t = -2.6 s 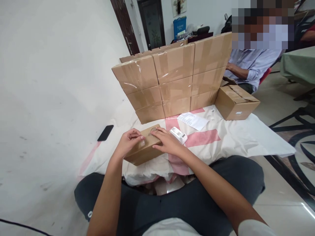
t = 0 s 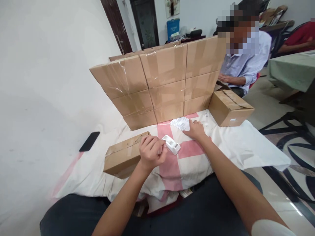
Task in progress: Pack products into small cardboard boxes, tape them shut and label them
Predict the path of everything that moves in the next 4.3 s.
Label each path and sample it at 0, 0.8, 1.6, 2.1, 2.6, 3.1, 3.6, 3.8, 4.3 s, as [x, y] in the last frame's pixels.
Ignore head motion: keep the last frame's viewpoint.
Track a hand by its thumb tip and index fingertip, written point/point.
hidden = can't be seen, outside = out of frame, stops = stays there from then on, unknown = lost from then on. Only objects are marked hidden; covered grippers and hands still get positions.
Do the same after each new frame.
small taped cardboard box: [125, 156] [125, 156] [125, 156] [125, 156] [125, 156] [125, 156] [135, 155] [136, 155] [273, 143]
white sheet of labels: [182, 124] [179, 130] [171, 141] [174, 144] [192, 125] [193, 129] stops
left hand: [164, 146]/[166, 146] [163, 171]/[166, 171] [170, 155]/[163, 140] [167, 152]/[166, 148] [157, 157]/[157, 158] [131, 155]/[126, 152] [122, 154]/[117, 147] [122, 152]/[117, 143] [113, 163]/[107, 157]
right hand: [184, 131]/[190, 122] [185, 133]/[185, 127] [169, 151]/[171, 154] [173, 153]/[181, 158] [189, 133]/[191, 127] [168, 141]/[167, 143] [157, 164]/[155, 147] [148, 168]/[152, 134] [276, 167]/outside

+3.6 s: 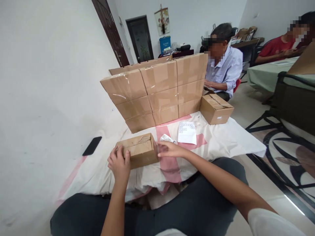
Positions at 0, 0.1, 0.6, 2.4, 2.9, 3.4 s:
small taped cardboard box: [138, 151] [139, 150] [244, 129] [221, 121] [221, 121] hidden
left hand: [127, 150]/[122, 145] [126, 149]/[122, 142] [118, 161]/[111, 156] unknown
right hand: [157, 157]/[155, 143] [150, 161]/[152, 132] [247, 147]/[298, 145] unknown

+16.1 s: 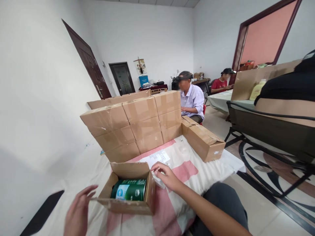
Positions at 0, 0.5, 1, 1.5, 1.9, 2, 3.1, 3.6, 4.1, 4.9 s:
small cardboard box with torn flaps: [128, 190] [125, 201] [123, 209] [125, 211] [120, 216] [122, 215] [133, 211] [137, 212] [128, 217] [124, 206]
right hand: [153, 172]/[152, 173] [152, 190]/[147, 195] [149, 190]/[153, 192] [145, 201]/[152, 200] [141, 203]/[143, 203] [143, 198]/[145, 199] [163, 174]/[155, 181] [153, 183]/[148, 177] [148, 188]/[143, 173] [160, 171]/[161, 176]

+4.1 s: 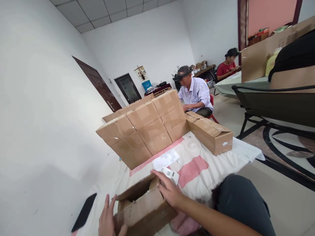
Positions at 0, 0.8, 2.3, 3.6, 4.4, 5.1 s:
small cardboard box with torn flaps: [144, 208] [141, 201] [135, 198] stops
left hand: [121, 217]/[115, 196] [144, 210]/[143, 188] [178, 175]/[164, 164] [177, 175]/[164, 167] stops
right hand: [158, 184]/[152, 171] [170, 168]/[172, 173] [174, 171]/[177, 172] [179, 176]/[182, 172] [178, 178]/[180, 174] [178, 175]/[183, 174]

